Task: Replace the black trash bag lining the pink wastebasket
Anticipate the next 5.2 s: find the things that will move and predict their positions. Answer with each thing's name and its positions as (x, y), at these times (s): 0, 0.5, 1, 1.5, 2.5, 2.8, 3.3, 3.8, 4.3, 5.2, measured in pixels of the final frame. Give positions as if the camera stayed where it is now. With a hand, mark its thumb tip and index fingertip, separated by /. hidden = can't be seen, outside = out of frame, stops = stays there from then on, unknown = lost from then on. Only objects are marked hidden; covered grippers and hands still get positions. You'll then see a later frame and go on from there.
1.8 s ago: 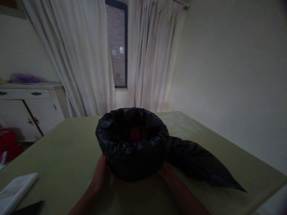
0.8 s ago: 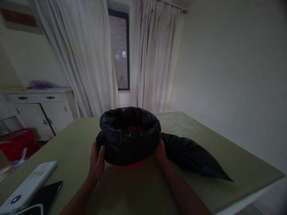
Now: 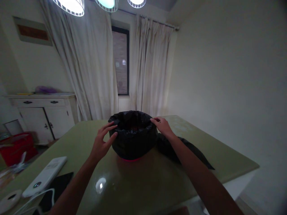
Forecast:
black trash bag: (133, 135) (133, 128) (126, 119) (121, 110) (78, 122) (78, 141) stops
black trash bag: (184, 150) (184, 150) (184, 150) (184, 150) (184, 150) (178, 150) (177, 71) (144, 138) (145, 135) (141, 135)
pink plastic wastebasket: (132, 159) (132, 159) (132, 159) (132, 159) (132, 159) (132, 159) (137, 143) (138, 153) stops
left hand: (116, 133)/(116, 126) (118, 116)/(119, 116) (105, 99)/(105, 103) (92, 93)/(98, 95) (85, 125)/(85, 125) (113, 133)/(114, 128) (128, 137)/(126, 145) (136, 129)/(136, 125) (137, 130)/(136, 125) (133, 126)/(130, 125)
right hand: (152, 118)/(153, 121) (148, 108)/(150, 109) (141, 95)/(143, 98) (125, 74)/(125, 78) (159, 120)/(161, 120) (170, 144)/(171, 142) (181, 69)/(179, 70) (139, 136)/(137, 126) (145, 120)/(140, 120) (152, 124)/(154, 125)

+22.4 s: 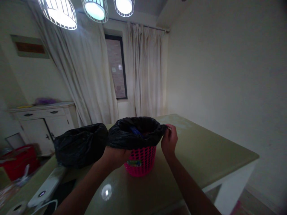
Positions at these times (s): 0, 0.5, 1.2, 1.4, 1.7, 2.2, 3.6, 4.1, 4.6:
black trash bag: (135, 133) (145, 132) (142, 127) (143, 127) (142, 125) (141, 136) (146, 139) (145, 142) (145, 143)
left hand: (130, 143)/(138, 138) (139, 147)/(134, 159) (119, 128)/(116, 126) (125, 119)/(121, 116) (115, 109)/(110, 101) (107, 115)/(102, 109) (117, 118)/(130, 117) (126, 120)/(131, 117) (124, 120)/(129, 116)
right hand: (166, 128)/(164, 127) (147, 104)/(145, 104) (168, 99)/(173, 103) (166, 120)/(165, 117) (174, 119)/(171, 118) (129, 133)/(127, 120) (133, 114)/(135, 120) (125, 127)/(129, 131) (128, 126)/(130, 129)

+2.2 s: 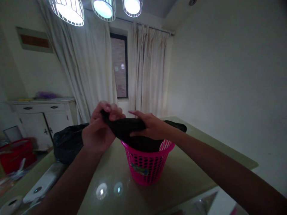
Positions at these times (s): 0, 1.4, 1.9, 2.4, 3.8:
black trash bag: (141, 137) (146, 140) (145, 144) (145, 145) (145, 140)
left hand: (113, 114)/(108, 108) (120, 118)/(133, 117) (129, 120)/(134, 117) (127, 120)/(132, 116) (132, 136)/(135, 130)
right hand: (132, 134)/(130, 120) (136, 115)/(137, 121) (128, 127)/(131, 132) (131, 127)/(132, 130) (142, 133)/(137, 125)

